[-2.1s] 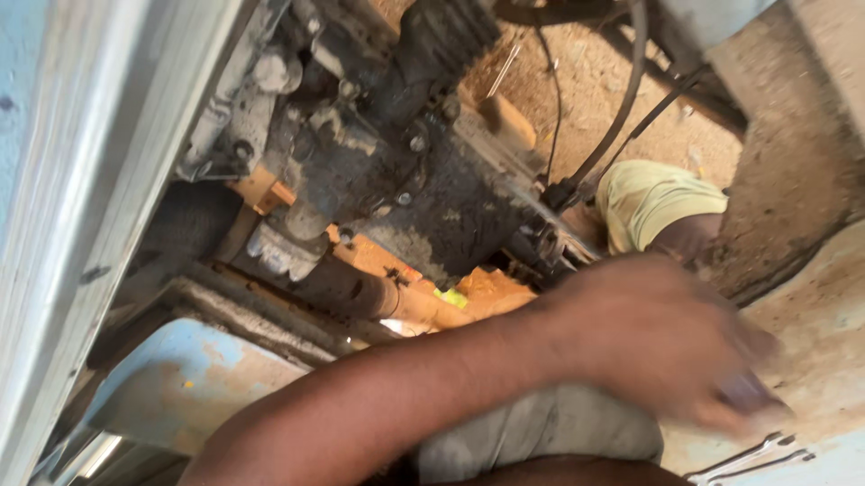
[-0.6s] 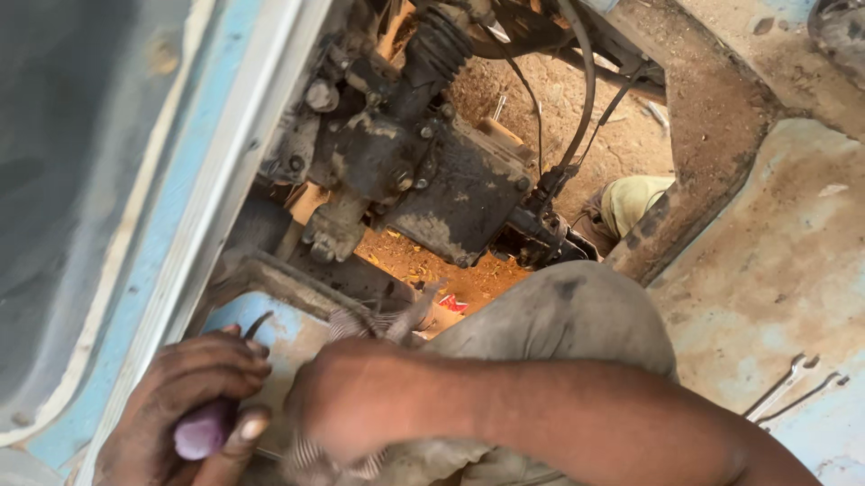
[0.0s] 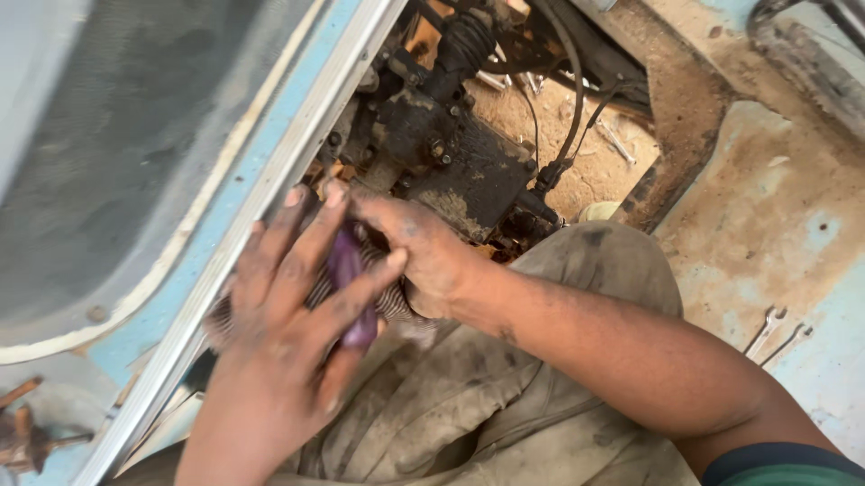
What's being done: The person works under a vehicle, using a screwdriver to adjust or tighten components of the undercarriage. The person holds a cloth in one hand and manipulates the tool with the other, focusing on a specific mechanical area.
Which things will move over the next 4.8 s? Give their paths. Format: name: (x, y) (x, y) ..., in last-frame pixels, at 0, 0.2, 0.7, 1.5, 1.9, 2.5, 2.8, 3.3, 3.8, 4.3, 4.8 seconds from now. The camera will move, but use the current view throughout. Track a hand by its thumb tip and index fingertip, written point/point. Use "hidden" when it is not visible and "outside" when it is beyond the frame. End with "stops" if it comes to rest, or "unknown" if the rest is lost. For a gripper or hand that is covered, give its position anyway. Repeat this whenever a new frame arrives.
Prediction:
purple-handled screwdriver: (347, 263) (353, 246) (516, 247) (538, 237) (465, 171) (474, 154) (477, 158) (474, 146) (479, 162) (477, 170) (477, 148)
striped cloth rag: (372, 286) (349, 301) (333, 297) (370, 336) (286, 341) (286, 343) (283, 340) (250, 337) (360, 375) (265, 335) (360, 368)
left hand: (370, 352)/(399, 275) (364, 348)/(272, 212) (308, 304)/(302, 248) (350, 311)/(334, 266) (353, 350)/(361, 325) (357, 351)/(364, 329) (354, 351)/(364, 325) (329, 344)/(335, 283) (343, 339)/(347, 312) stops
right hand: (356, 204)/(325, 214) (344, 222)/(341, 233) (495, 282)/(499, 229) (551, 288)/(542, 241) (466, 216)/(472, 188) (468, 217)/(475, 201) (461, 225)/(468, 217) (456, 219)/(465, 210) (469, 208)/(481, 193) (476, 209)/(482, 185) (487, 176)/(496, 152)

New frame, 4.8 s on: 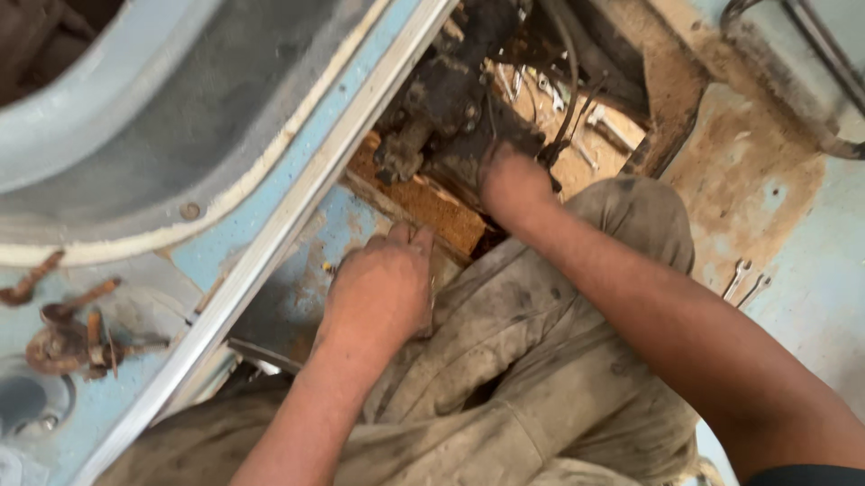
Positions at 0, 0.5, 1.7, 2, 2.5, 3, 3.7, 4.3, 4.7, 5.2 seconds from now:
purple-handled screwdriver: (495, 138) (537, 82) (537, 100) (549, 96) (569, 69) (529, 75) (527, 80) (546, 54) (531, 93) (549, 73)
striped cloth rag: (427, 308) (331, 261) (333, 263) (336, 265) (344, 266) (345, 266) (342, 276) (341, 268) (342, 269) (443, 287)
right hand: (504, 161)/(510, 143) (541, 111)/(533, 87) (547, 114)/(546, 96) (556, 109)/(561, 92) (581, 95)/(577, 73) (546, 91)/(539, 71) (536, 80)/(534, 64) (543, 63)/(547, 47) (547, 102)/(543, 85) (549, 84)/(549, 66)

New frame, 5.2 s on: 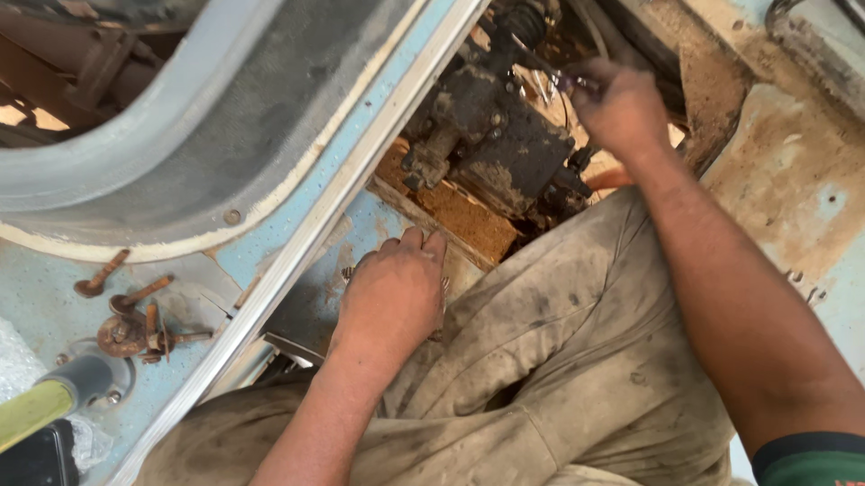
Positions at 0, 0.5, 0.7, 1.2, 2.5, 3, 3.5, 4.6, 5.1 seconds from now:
purple-handled screwdriver: (562, 78) (553, 69) (524, 79) (558, 63) (619, 122) (583, 83) hidden hidden (603, 116)
striped cloth rag: (442, 292) (444, 291) (440, 295) (437, 289) (457, 287) (421, 155) (436, 150) (433, 159) (432, 155)
left hand: (422, 279)/(427, 256) (423, 277)/(426, 250) (423, 275)/(425, 253) (418, 278)/(424, 251) (434, 263)/(437, 193) (411, 151)/(422, 98) (418, 138)/(427, 86) (415, 139)/(422, 85) (410, 145)/(417, 83)
right hand: (561, 90)/(563, 72) (556, 79)/(554, 64) (534, 88)/(529, 70) (566, 75)/(561, 61) (611, 112)/(617, 98) (591, 89)/(588, 73) (530, 34)/(549, 24) (538, 10)/(545, 6) (605, 107)/(611, 95)

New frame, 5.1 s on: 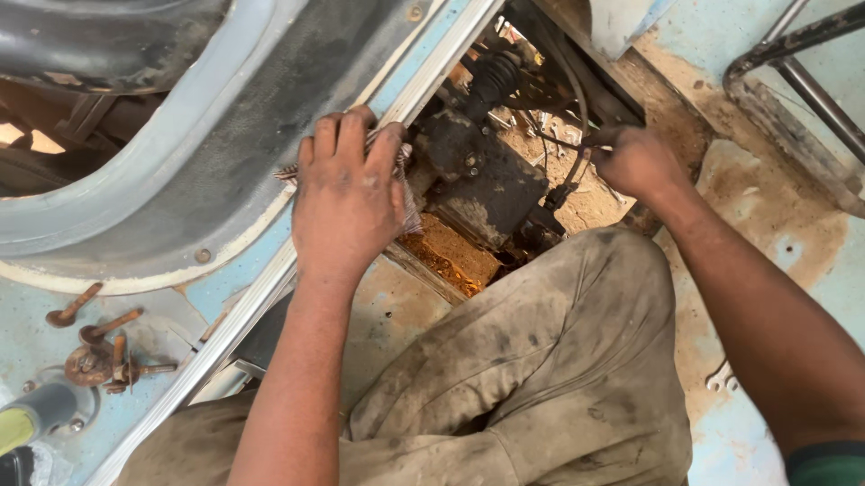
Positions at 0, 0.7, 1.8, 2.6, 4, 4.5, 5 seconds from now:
purple-handled screwdriver: (578, 149) hidden (554, 103) (576, 111) (518, 85) (526, 121) (534, 156)
striped cloth rag: (404, 189) (402, 177) (384, 143) (411, 185) (379, 152) (385, 156) (405, 212)
left hand: (385, 179)/(388, 126) (389, 177)/(395, 127) (392, 170)/(395, 125) (393, 185)/(401, 135) (389, 185)/(394, 139) stops
right hand: (578, 141)/(586, 129) (515, 78)/(530, 72) (564, 118)/(563, 98) (576, 127)/(575, 112) (508, 92)/(525, 93) (540, 117)/(538, 100) (551, 159)/(549, 133)

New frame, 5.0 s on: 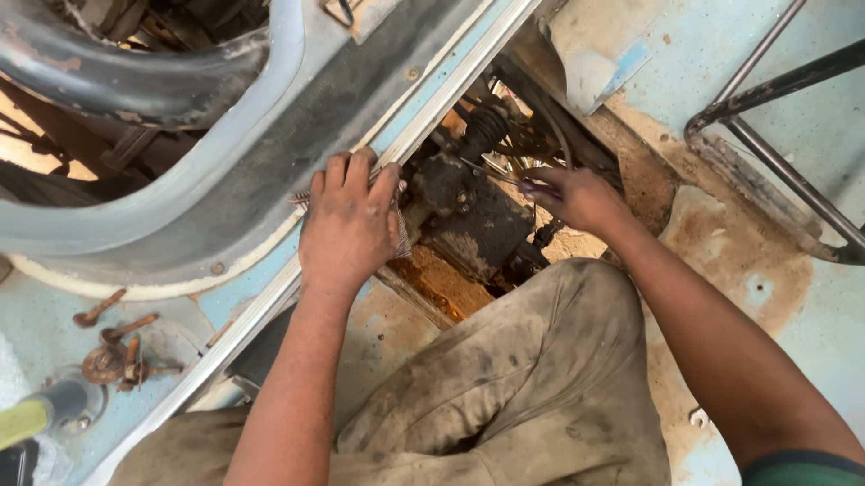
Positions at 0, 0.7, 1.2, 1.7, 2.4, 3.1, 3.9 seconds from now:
purple-handled screwdriver: (522, 185) (615, 223) (619, 222) (611, 226) (614, 224) (614, 223) (580, 186)
striped cloth rag: (397, 227) (319, 281) (341, 328) stops
left hand: (385, 211)/(388, 167) (396, 295)/(396, 278) (480, 235)/(466, 193) (498, 158)/(470, 118) (496, 149)/(472, 118) (498, 151)/(474, 117) (432, 266)/(409, 236)
right hand: (536, 188)/(536, 165) (619, 250)/(634, 233) (619, 243)/(634, 226) (618, 248)/(630, 227) (618, 245)/(632, 225) (618, 242)/(631, 226) (588, 208)/(595, 177)

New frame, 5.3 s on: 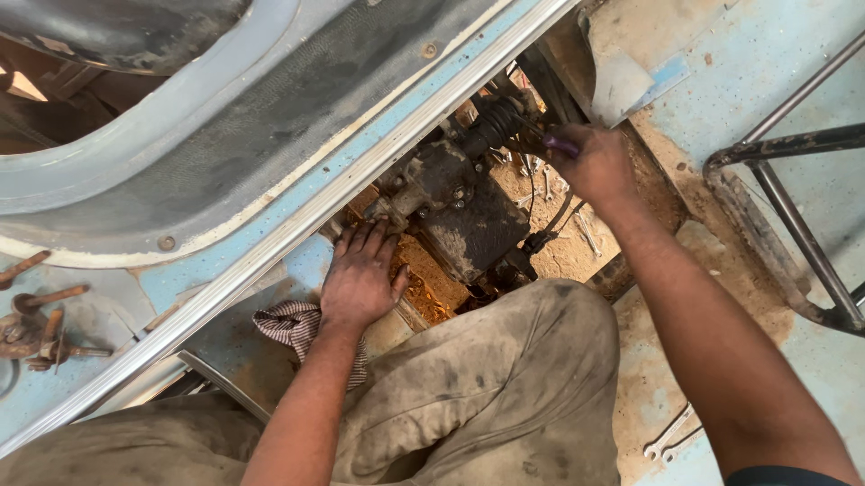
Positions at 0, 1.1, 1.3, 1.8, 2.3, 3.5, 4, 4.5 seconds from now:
purple-handled screwdriver: (547, 138) (562, 144) (531, 124) (577, 222) (568, 196) (543, 138) (581, 193) (548, 171)
right hand: (550, 155)/(549, 139) (562, 160)/(562, 145) (533, 133)/(533, 118) (574, 221)/(579, 205) (561, 211)/(562, 198) (552, 156)/(552, 138) (579, 217)/(589, 201) (552, 181)/(552, 162)

